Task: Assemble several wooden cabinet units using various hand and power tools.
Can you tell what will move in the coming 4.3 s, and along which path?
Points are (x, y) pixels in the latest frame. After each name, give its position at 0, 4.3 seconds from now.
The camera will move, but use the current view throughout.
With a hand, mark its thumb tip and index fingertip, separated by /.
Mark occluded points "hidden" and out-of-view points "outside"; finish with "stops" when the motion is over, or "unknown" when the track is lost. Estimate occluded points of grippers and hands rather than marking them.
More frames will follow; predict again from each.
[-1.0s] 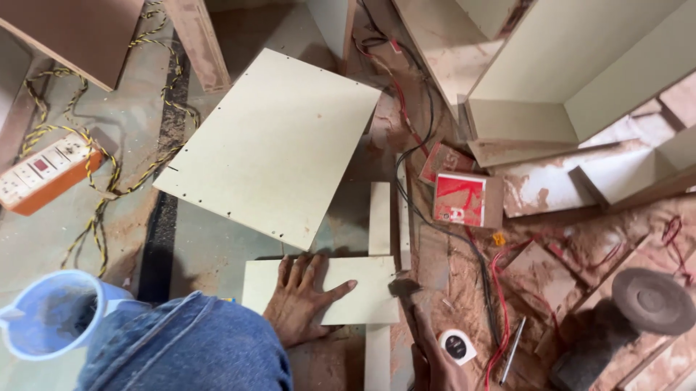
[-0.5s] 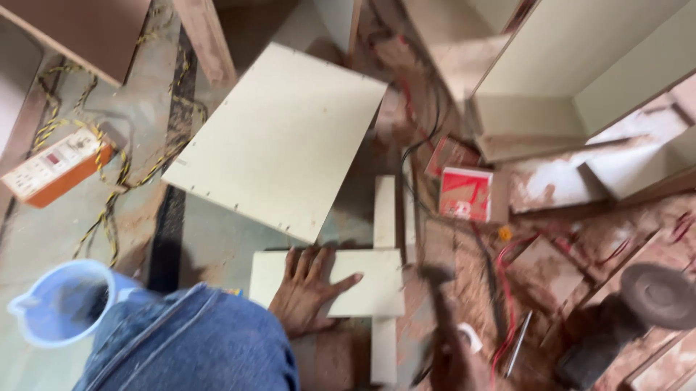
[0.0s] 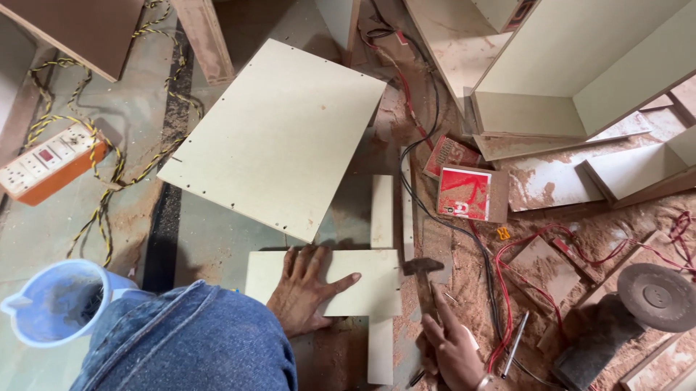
hammer: (426, 287) (500, 385)
small rectangular plywood panel: (324, 282) (317, 351)
left hand: (333, 330)/(356, 276) (331, 358)/(331, 338)

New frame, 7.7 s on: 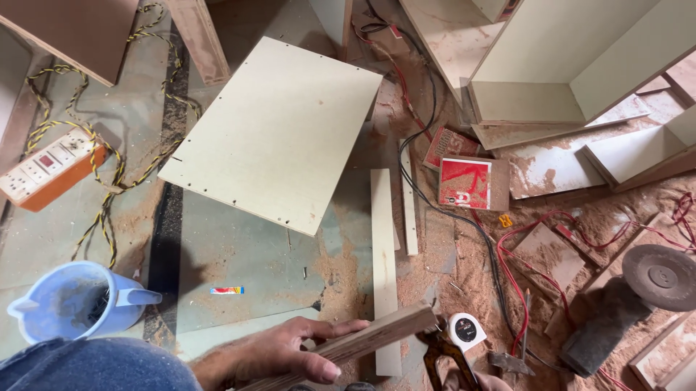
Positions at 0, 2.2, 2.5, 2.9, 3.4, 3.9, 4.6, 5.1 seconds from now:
small rectangular plywood panel: (343, 350) hidden hidden outside (88, 189) outside (36, 233) (441, 273)
partly built plywood drawer box with red label: (273, 135) (248, 109) (250, 127) (323, 134) (332, 143) (303, 161) (251, 175) (235, 175)

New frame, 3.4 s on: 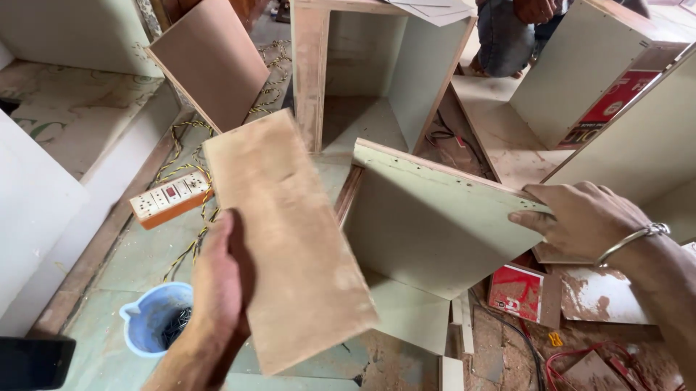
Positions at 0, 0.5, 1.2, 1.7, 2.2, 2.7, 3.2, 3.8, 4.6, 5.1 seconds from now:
small rectangular plywood panel: (288, 239) (179, 284) (232, 260) (520, 362) (491, 303) (501, 297) (494, 292) (491, 293) (494, 306) (488, 304)
partly built plywood drawer box with red label: (430, 234) (404, 243) (343, 243) (331, 240) (331, 240) (328, 237) (333, 240) (335, 241) stops
left hand: (223, 214)/(262, 208) (102, 282)/(147, 261) (169, 266)/(188, 242) (416, 348)/(436, 340) (415, 372)/(419, 369) (461, 288)/(443, 227) (466, 284)/(439, 224) (464, 284)/(441, 228) (466, 288)/(441, 228) (466, 277)/(451, 225)
right hand: (512, 218)/(526, 192) (374, 164)/(389, 153) (465, 263)/(463, 248) outside/(514, 366) (427, 338)/(471, 279) (420, 317)/(416, 323) (423, 319)/(436, 313) (424, 318)/(462, 301) unknown

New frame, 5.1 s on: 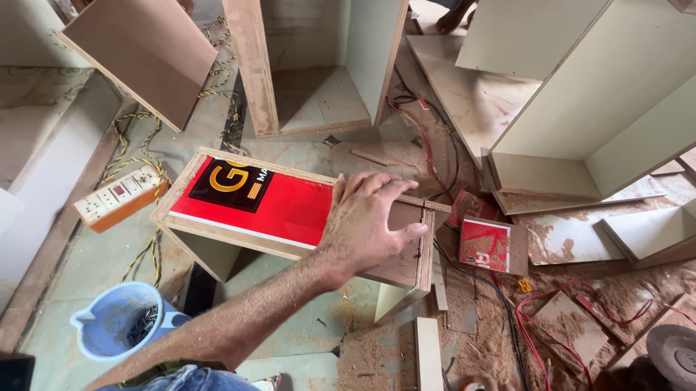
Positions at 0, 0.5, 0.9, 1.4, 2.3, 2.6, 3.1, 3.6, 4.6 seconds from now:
small rectangular plywood panel: (423, 257) (423, 257) (423, 257) (423, 257) (423, 257) (428, 273) (436, 269) (435, 269) (425, 270)
white and orange tape measure: (474, 387) (538, 321) (467, 305) (493, 261) (505, 267) (506, 270) (507, 270) stops
left hand: (423, 236)/(407, 184) (469, 300)/(469, 305) (452, 266)/(449, 267) (161, 180)/(147, 192) (422, 326)/(451, 221) (426, 318)/(458, 227) (429, 309)/(454, 223) (437, 306)/(457, 220) (435, 305)/(461, 214)

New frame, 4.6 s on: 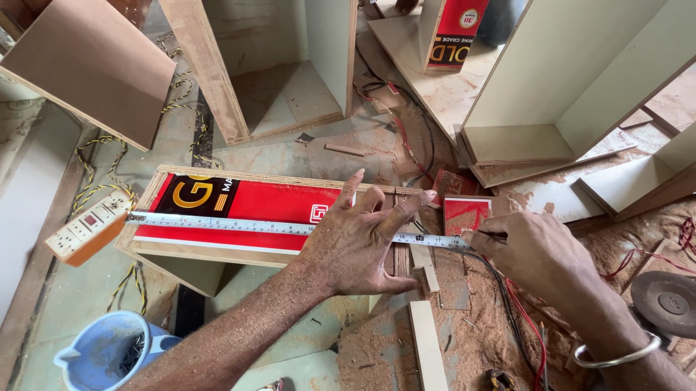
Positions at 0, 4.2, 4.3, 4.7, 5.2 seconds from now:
black circular saw: hidden hidden (519, 269) (473, 245) (464, 237)
left hand: (417, 288)/(429, 194) (314, 161)/(302, 118) (314, 161)/(302, 119) (315, 162)/(301, 120) (316, 161)/(296, 124)

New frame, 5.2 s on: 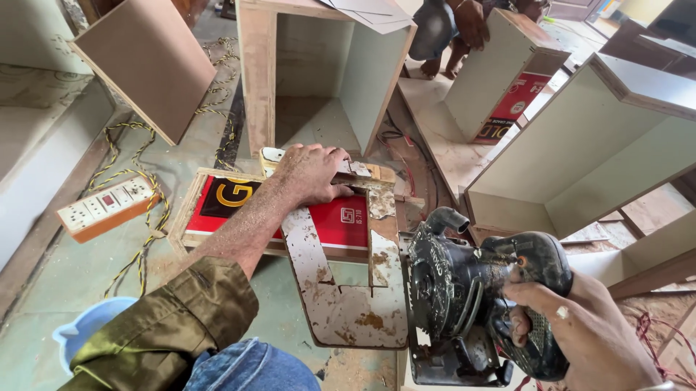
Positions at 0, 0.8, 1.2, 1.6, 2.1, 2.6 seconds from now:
black circular saw: (484, 299) (480, 282) (470, 259) (469, 250) (464, 230) (459, 212)
right hand: (522, 286)/(516, 278) (515, 273)/(515, 274) (511, 267)/(494, 251) (498, 237)/(492, 241) (493, 215)/(484, 225) (489, 197)/(479, 200)

